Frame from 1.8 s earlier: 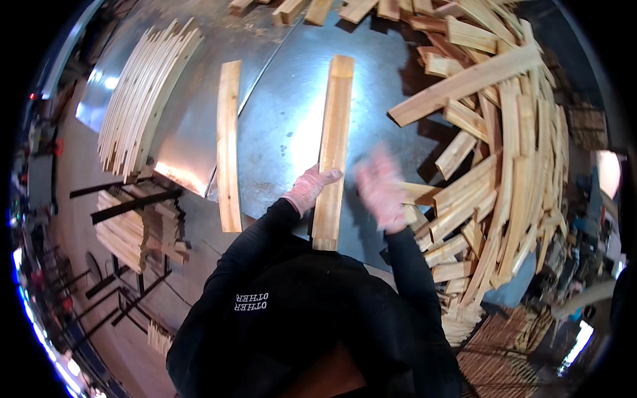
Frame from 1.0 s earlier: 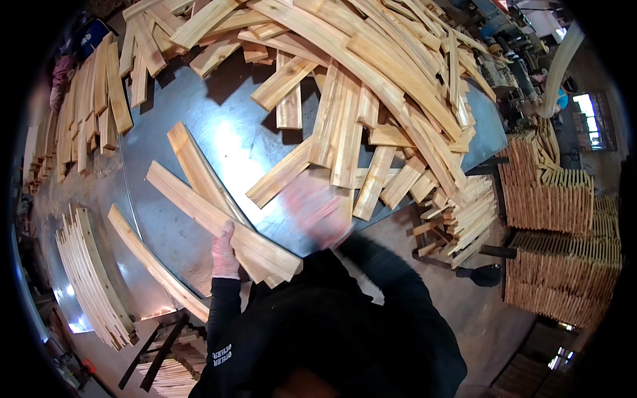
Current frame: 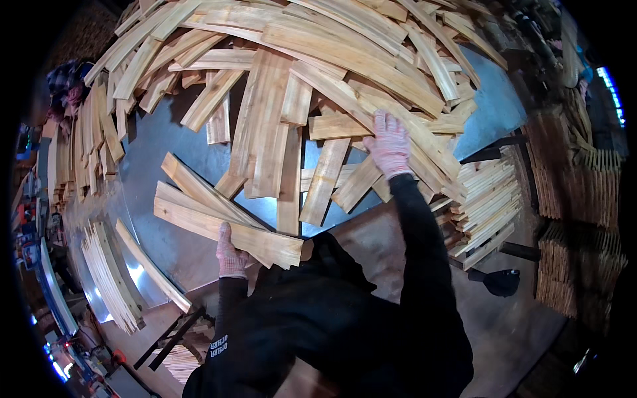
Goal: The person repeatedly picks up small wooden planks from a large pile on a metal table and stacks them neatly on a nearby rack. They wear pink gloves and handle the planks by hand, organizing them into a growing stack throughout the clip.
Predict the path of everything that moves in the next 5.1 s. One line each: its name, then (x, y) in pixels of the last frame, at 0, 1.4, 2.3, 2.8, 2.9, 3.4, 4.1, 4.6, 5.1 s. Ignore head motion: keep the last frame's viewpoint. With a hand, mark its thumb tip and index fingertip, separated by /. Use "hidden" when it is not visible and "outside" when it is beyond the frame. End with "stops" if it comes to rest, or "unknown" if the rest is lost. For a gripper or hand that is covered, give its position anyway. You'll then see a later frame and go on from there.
pale curved wooden plank: (149, 269) (148, 263) (135, 277) stops
bundle of wooden planks: (219, 207) (161, 247) (178, 237) (160, 254) stops
wide light wooden plank: (231, 229) (162, 206) hidden hidden hidden hidden hidden hidden hidden
yellowish wooden plank: hidden hidden hidden hidden hidden (239, 130) (119, 216) (152, 239) (143, 270)
pair of reddish wooden planks: hidden hidden hidden (323, 56) (333, 69) (304, 37) (228, 87) (190, 189) (198, 187)
left hand: (226, 225)/(233, 221) (180, 280)/(173, 290) (200, 272)/(167, 267) (192, 253)/(163, 252) (226, 228)/(206, 211) (254, 161)/(260, 154) (132, 246)/(142, 216) (163, 272)/(174, 253) (162, 298)/(157, 305)
right hand: (371, 136)/(381, 112) (121, 229)/(117, 207) (209, 153)/(207, 125) (355, 84)/(358, 51) (340, 87)/(347, 64) (322, 55)/(336, 27) (311, 179)/(318, 134) (207, 220)/(213, 219) (221, 223)/(226, 213)

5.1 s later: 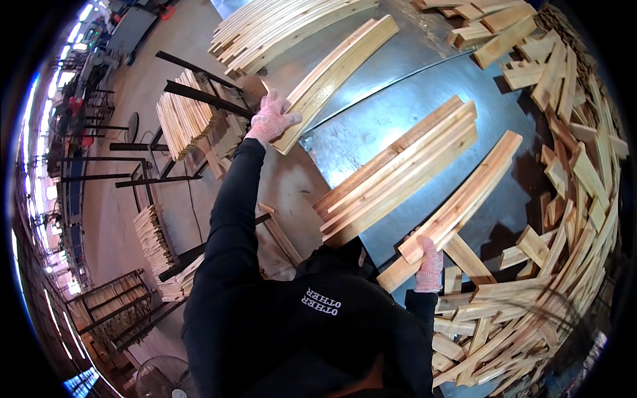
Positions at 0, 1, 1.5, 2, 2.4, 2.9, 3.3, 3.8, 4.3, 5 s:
pale curved wooden plank: (318, 76) (311, 84) (198, 76) (214, 92) (234, 106) (169, 75) (136, 135) (167, 132) hidden hidden
bundle of wooden planks: (398, 169) (398, 169) (398, 169) (398, 169) (398, 169) (398, 169) (398, 169) (398, 169) (398, 169) (419, 178)
yellowish wooden plank: (333, 85) (321, 88) (201, 73) (207, 89) (234, 100) (168, 74) (140, 133) (173, 131) hidden hidden
pair of reddish wooden planks: (458, 204) (454, 212) (356, 132) (227, 63) (245, 100) (171, 69) (141, 132) (176, 129) hidden hidden
left hand: (299, 119)/(281, 104) (305, 147)/(296, 133) (210, 102)/(207, 92) (205, 137)/(218, 109) (214, 148)/(240, 143) (186, 154)/(162, 137) (157, 150)/(150, 152) (178, 148)/(172, 157) (245, 129)/(255, 111) (394, 201)/(384, 160)
right hand: (423, 238)/(426, 230) (424, 231)/(420, 221) (420, 189)/(441, 190) (223, 96)/(235, 89) (230, 105)/(237, 106) (164, 135)/(175, 107) (172, 143)/(177, 126) (201, 148)/(211, 135) (461, 236)/(483, 242) (382, 210)/(409, 203)

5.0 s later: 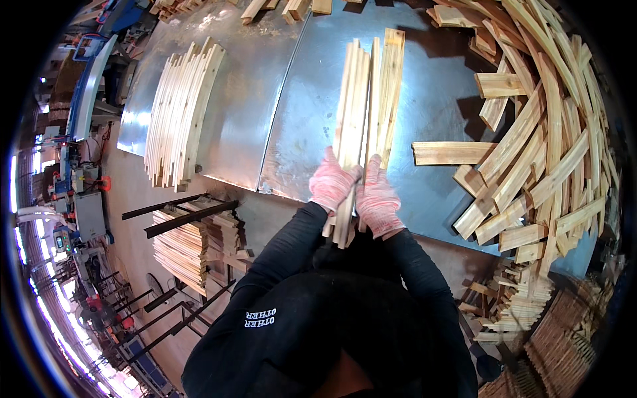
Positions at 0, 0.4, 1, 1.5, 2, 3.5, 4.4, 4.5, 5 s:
bundle of wooden planks: (358, 134) (348, 133) (327, 114) (304, 133) (205, 119) stops
tan wooden plank: hidden hidden hidden hidden hidden (474, 129) (435, 121) (436, 122) (374, 118)
knotty pale wooden plank: hidden hidden hidden hidden hidden (504, 39) (435, 90) (435, 99) (389, 105)
left hand: (360, 169)/(327, 148) (348, 176)/(312, 140) (322, 173)/(293, 134) (285, 163)/(289, 158) (198, 153)/(191, 151) (463, 96)/(461, 97) (406, 90)/(418, 91) (394, 90)/(415, 80) (336, 202)/(325, 166)
right hand: (359, 184)/(375, 159) (358, 154)/(391, 136) (344, 197)/(347, 182) (296, 163)/(327, 138) (210, 144)/(236, 127) (520, 101)/(536, 72) (446, 124)/(461, 83) (443, 152)/(446, 87) (355, 144)/(311, 139)

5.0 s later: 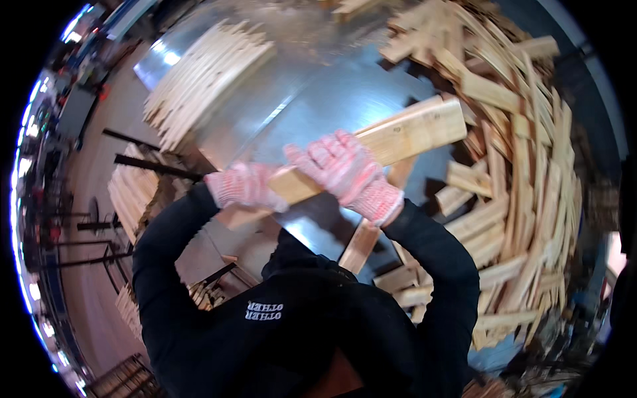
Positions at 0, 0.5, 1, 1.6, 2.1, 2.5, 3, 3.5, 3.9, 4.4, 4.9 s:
knotty pale wooden plank: (363, 154) (207, 81) (217, 90) (217, 90) (217, 90) (217, 90) (217, 90) (217, 90) (217, 90) (217, 90) (196, 83)
orange-brown wooden plank: hidden (372, 152) (351, 140) (454, 188) (363, 137) (306, 139) (283, 114) (275, 110) (253, 97) (230, 86) (213, 86)
knotty wooden plank: hidden hidden hidden (527, 190) (381, 145) (330, 139) (294, 148) (281, 109) (259, 99) (235, 88) (217, 88)
light wooden plank with dark knot: hidden hidden hidden hidden (366, 193) (374, 159) (342, 147) (337, 150) (292, 136) (205, 98) (207, 86)
left hand: (285, 208)/(292, 178) (192, 112)/(185, 108) (337, 166)/(347, 169) (394, 211)/(395, 196) (350, 144)/(369, 144) (339, 159)/(339, 157) (315, 136)/(307, 135) (300, 154)/(287, 138) (279, 149)/(291, 150) (248, 142)/(235, 134) (189, 111)/(190, 100)
right hand: (322, 170)/(293, 149) (369, 200)/(405, 192) (410, 180)/(428, 171) (505, 216)/(520, 197) (356, 140)/(371, 136) (365, 111)/(371, 117) (340, 138)/(338, 139) (362, 113)/(358, 122) (321, 129)/(313, 136) (243, 115)/(279, 113) (231, 111)/(261, 109)

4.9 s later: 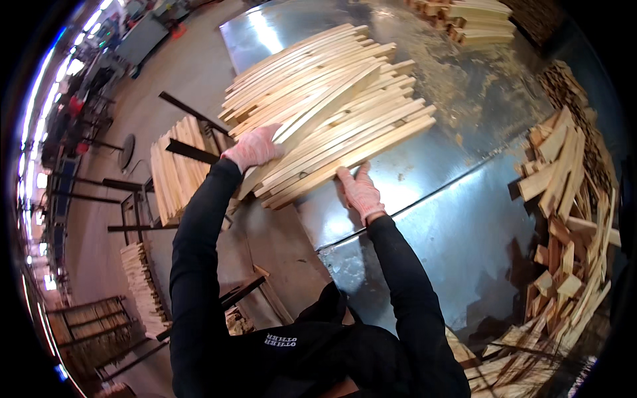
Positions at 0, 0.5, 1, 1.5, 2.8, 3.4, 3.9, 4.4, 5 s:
knotty pale wooden plank: (309, 119) (325, 112) (396, 183) (400, 248) (146, 190) (154, 188) (156, 181) hidden hidden
orange-brown wooden plank: (343, 154) (344, 171) (344, 171) (344, 171) hidden hidden hidden hidden hidden
knotty wooden plank: (348, 161) (348, 176) (348, 176) (348, 176) hidden hidden hidden hidden hidden
light wooden plank with dark knot: (317, 119) (334, 110) (398, 181) (410, 258) (162, 191) (161, 189) (164, 182) hidden hidden
left hand: (284, 149)/(286, 126) (295, 139)/(289, 123) (380, 220)/(388, 189) (380, 267)/(403, 235) (157, 209)/(154, 209) (161, 203)/(162, 199) (163, 200)/(161, 196) (169, 203)/(167, 203) (407, 326)/(418, 314)
right hand: (339, 169)/(369, 170) (356, 202)/(369, 188) (375, 183)/(406, 175) (443, 242)/(433, 225) (306, 216)/(317, 216) (296, 219)/(307, 218) (295, 228)/(306, 225) (288, 250)/(299, 242) (503, 354)/(522, 359)

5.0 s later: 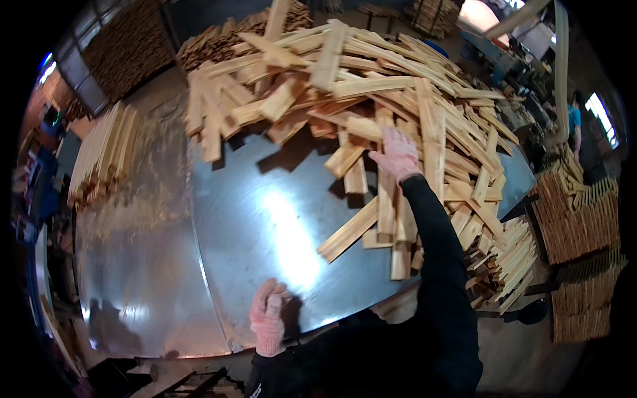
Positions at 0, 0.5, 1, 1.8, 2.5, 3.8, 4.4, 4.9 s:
golden wooden plank: (368, 129) (313, 198) (314, 235) (345, 257) (271, 282) (237, 286) (230, 287) (231, 288)
light wooden plank: hidden hidden (338, 186) (349, 250) (272, 276) (240, 279) stops
pinkish wooden plank: hidden hidden hidden (373, 208) (305, 227) (302, 150) hidden hidden
narrow pale wooden plank: hidden hidden hidden hidden hidden hidden (330, 190) (246, 282)
left hand: (274, 299)/(270, 285) (295, 210)/(285, 198) (282, 220)/(294, 216) (328, 240)/(316, 237) (240, 269)/(244, 266) (241, 267)/(206, 280) (232, 268)/(200, 266) (245, 276)/(206, 268)
right hand: (369, 157)/(380, 127) (283, 212)/(288, 187) (360, 222)/(367, 206) (407, 244)/(404, 210) (340, 243)/(321, 256) (264, 256)/(255, 233) (311, 241)/(328, 209) (333, 215)/(333, 203)

